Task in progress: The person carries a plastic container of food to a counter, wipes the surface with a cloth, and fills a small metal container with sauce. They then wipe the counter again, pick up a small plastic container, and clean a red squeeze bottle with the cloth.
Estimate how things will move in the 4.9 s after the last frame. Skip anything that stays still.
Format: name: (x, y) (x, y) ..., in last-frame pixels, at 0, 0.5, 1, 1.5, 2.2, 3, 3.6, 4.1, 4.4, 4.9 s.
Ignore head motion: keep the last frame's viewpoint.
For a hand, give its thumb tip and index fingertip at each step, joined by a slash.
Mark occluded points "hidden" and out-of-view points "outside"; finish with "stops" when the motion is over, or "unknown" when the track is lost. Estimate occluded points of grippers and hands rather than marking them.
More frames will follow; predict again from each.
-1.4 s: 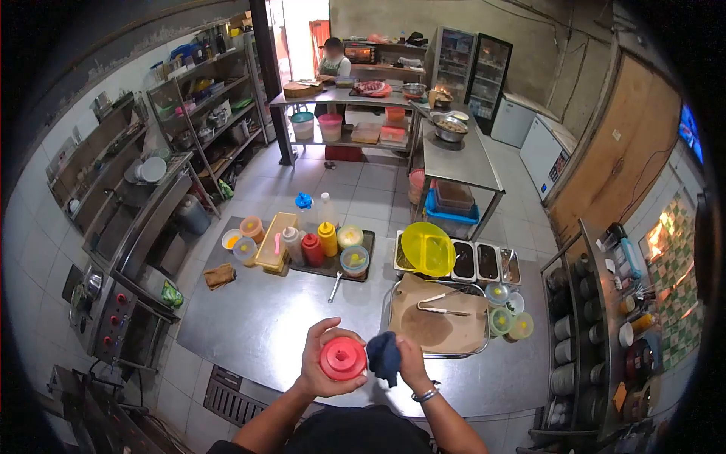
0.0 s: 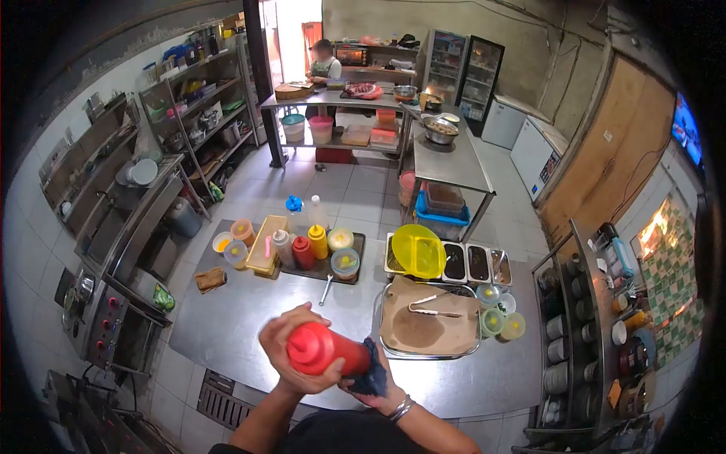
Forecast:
red squeeze bottle: (329, 352) (357, 371) (346, 352) (344, 363) (344, 356) (347, 356) stops
dark blue cloth: (370, 373) (371, 369) (372, 365) (361, 361) stops
left hand: (343, 359)/(283, 312) (377, 379)/(351, 353) (360, 361)/(343, 333) (348, 377)/(333, 335) (364, 363)/(330, 327) (367, 354)/(327, 328) (348, 354)/(333, 323) (355, 358)/(334, 323) (368, 367)/(335, 330) (371, 361)/(336, 327)
right hand: (373, 339)/(346, 347) (362, 355)/(345, 354) (377, 364)/(368, 362) (364, 363)/(358, 344) (351, 344)/(349, 339) (342, 337)/(343, 335) (343, 337)/(343, 337) (344, 336)/(341, 339) (365, 355)/(367, 353) (371, 344)/(358, 344)

